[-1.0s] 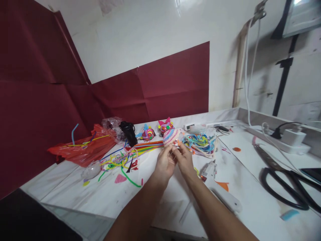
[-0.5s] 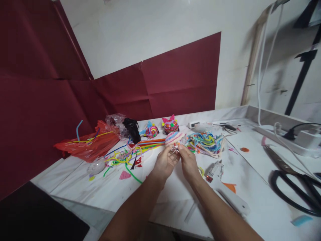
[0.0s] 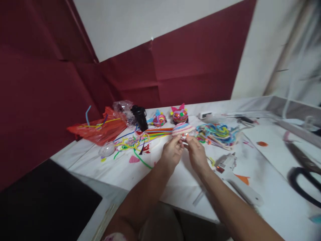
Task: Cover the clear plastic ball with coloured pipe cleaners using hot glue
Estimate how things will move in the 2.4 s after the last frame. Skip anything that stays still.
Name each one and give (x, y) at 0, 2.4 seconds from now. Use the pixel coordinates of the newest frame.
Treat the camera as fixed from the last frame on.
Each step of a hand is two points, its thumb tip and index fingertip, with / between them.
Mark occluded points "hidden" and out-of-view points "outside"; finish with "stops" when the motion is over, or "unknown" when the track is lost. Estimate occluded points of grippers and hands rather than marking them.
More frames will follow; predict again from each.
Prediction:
plastic ball with pink, blue and white pipe cleaner stripes: (183, 132) (168, 143)
left hand: (181, 136)/(178, 137) (168, 146)/(164, 144)
right hand: (187, 138)/(183, 139) (173, 153)/(174, 154)

